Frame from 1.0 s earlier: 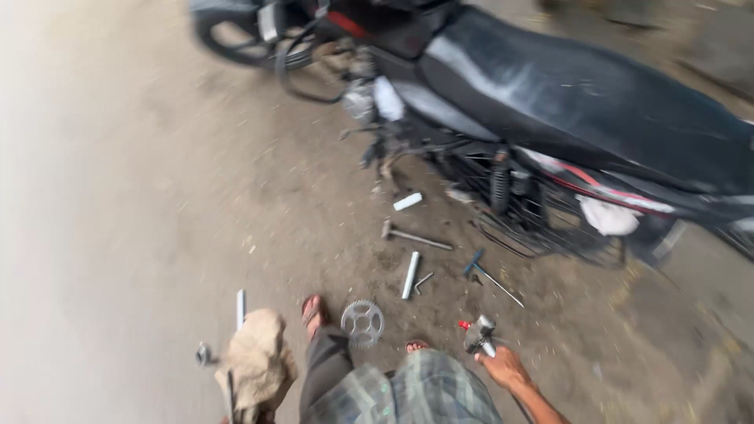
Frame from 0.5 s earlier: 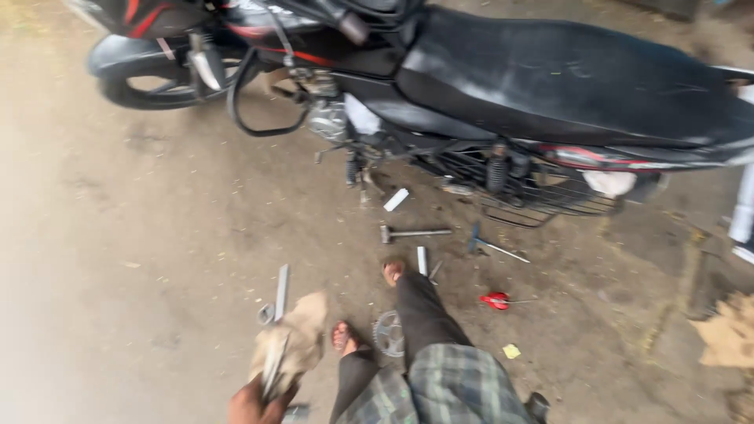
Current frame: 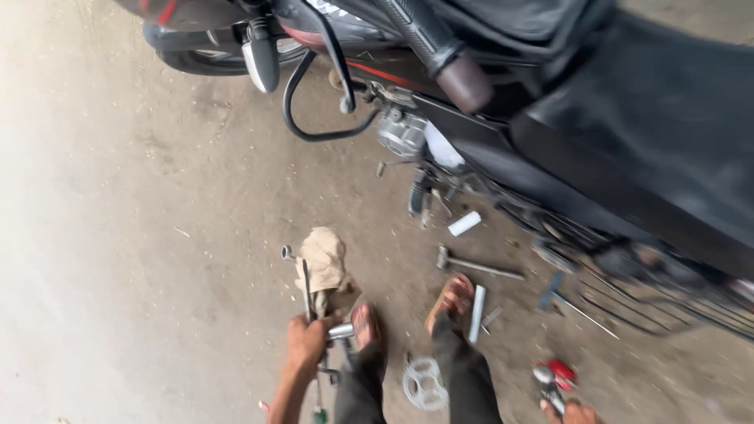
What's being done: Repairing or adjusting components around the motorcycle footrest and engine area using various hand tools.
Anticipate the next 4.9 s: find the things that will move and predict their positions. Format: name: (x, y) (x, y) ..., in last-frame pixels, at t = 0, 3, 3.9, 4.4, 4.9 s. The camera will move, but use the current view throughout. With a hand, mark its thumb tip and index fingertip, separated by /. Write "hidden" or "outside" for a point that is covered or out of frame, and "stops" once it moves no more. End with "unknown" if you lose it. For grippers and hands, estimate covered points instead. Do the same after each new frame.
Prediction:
green-handled screwdriver: (313, 347) (391, 286) (391, 286) (404, 273) (418, 260)
thin metal socket wrench: (290, 254) (388, 261) (393, 255) stops
left hand: (330, 312)/(329, 321) (365, 239)/(357, 237) (363, 244)/(350, 243) (427, 229)/(414, 228) (395, 245)/(398, 245)

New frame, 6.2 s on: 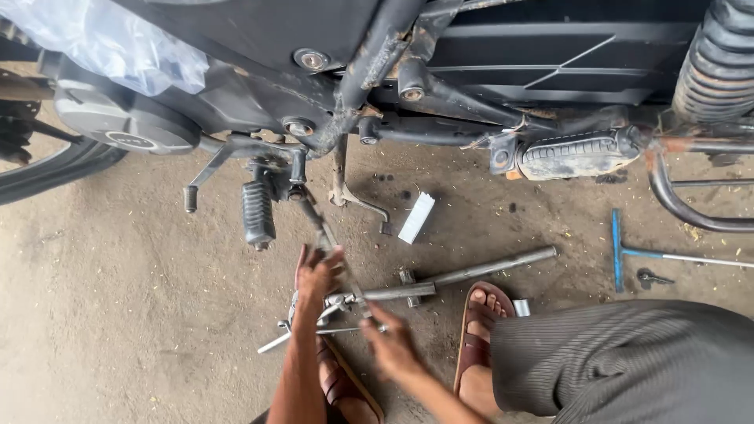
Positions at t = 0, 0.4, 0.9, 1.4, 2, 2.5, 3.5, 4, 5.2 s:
green-handled screwdriver: (359, 300) (334, 325) (315, 319) (387, 301) (428, 301) (425, 272) (386, 308) (476, 230) (391, 184)
motorcycle side stand: (316, 221) (311, 234) (313, 227) (312, 220) (362, 174) stops
left hand: (338, 253)/(334, 253) (324, 263)/(305, 255) (323, 255)/(320, 251) (338, 265)/(309, 247) (448, 201)/(457, 172) (263, 217)/(220, 208) (289, 228)/(257, 219) (277, 218)/(246, 225) (257, 226)/(239, 225)
right hand: (357, 320)/(367, 301) (334, 342)/(328, 333) (316, 320)/(310, 332) (394, 320)/(389, 323) (422, 302)/(421, 312) (432, 285)/(432, 299) (379, 315)/(368, 335) (472, 242)/(479, 242) (393, 216)/(381, 184)

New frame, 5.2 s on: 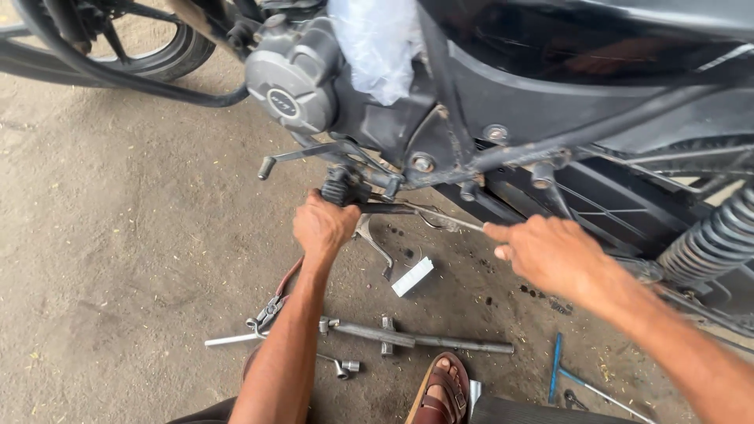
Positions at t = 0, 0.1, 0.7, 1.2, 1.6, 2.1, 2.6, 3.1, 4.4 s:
green-handled screwdriver: (481, 228) (473, 222) (469, 240) (384, 244) (331, 235) (451, 225) (453, 219) (478, 233) (470, 224)
right hand: (500, 250)/(488, 225) (492, 241)/(480, 218) (471, 248)/(467, 231) (367, 239)/(389, 227) (360, 203)/(366, 208) (454, 208)/(450, 208) (469, 228)/(466, 220) (489, 246)/(493, 229) (474, 235)/(476, 225)

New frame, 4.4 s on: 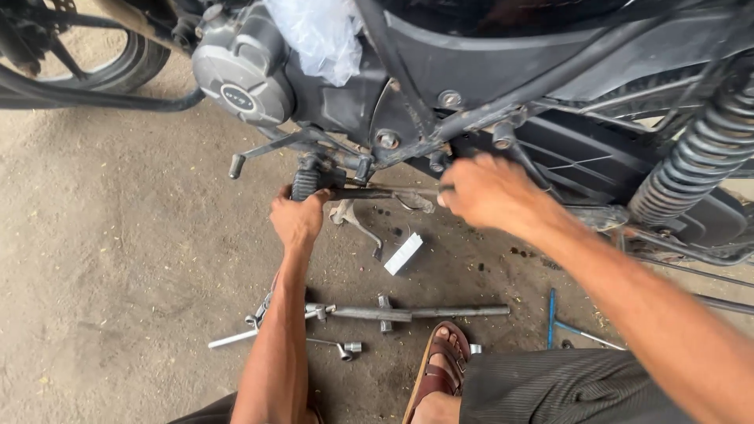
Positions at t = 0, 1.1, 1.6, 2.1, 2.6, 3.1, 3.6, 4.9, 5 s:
green-handled screwdriver: (438, 190) (442, 179) (454, 180) (443, 272) (461, 255) (464, 232) (454, 229) (447, 212) (448, 213)
left hand: (324, 192)/(294, 192) (317, 196)/(295, 195) (316, 196)/(296, 194) (315, 197)/(295, 195) (319, 195)/(297, 193) (318, 197)/(306, 195) stops
right hand: (443, 200)/(445, 190) (477, 176)/(443, 169) (500, 176)/(459, 169) (455, 290)/(466, 262) (463, 259)/(483, 259) (461, 233)/(478, 238) (457, 230)/(470, 238) (453, 213)/(457, 212) (453, 216)/(457, 214)

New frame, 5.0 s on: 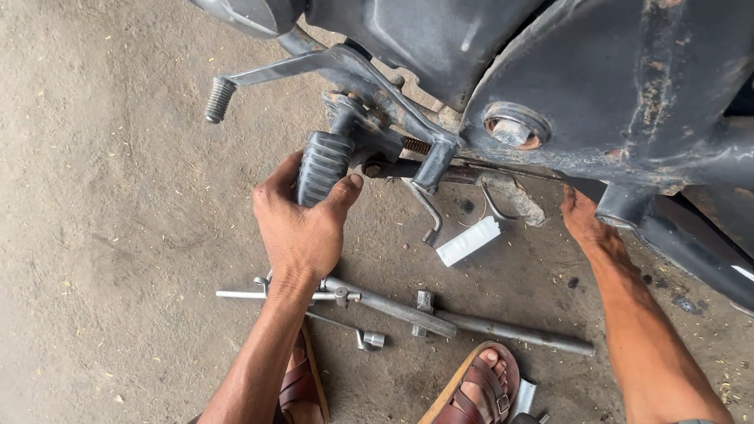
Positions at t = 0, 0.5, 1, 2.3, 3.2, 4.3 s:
green-handled screwdriver: (556, 180) (548, 182) (557, 191) (443, 280) (283, 236) (362, 263)
left hand: (352, 183)/(329, 156) (450, 238)/(466, 247) (520, 210)/(529, 230) (458, 221)/(463, 224) (415, 180)/(414, 174) (405, 233)/(399, 241)
right hand: (564, 188)/(569, 186) (567, 188)/(577, 185) (567, 213)/(563, 186) (433, 310)/(431, 311) unknown

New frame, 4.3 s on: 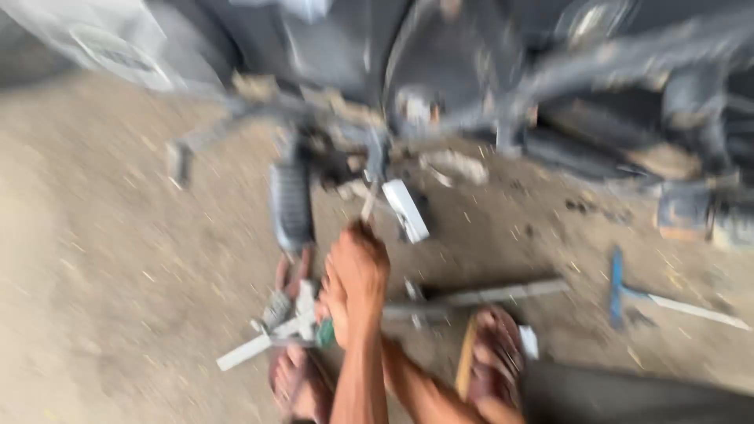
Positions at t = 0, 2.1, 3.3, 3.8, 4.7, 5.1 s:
green-handled screwdriver: (344, 277) (362, 295) (487, 300) (558, 217) (512, 164) (534, 169)
left hand: (371, 239)/(369, 248) (380, 261)/(381, 253) (460, 249)/(454, 250) (477, 180)/(487, 178) (452, 153)/(465, 153) (458, 160)/(462, 165)

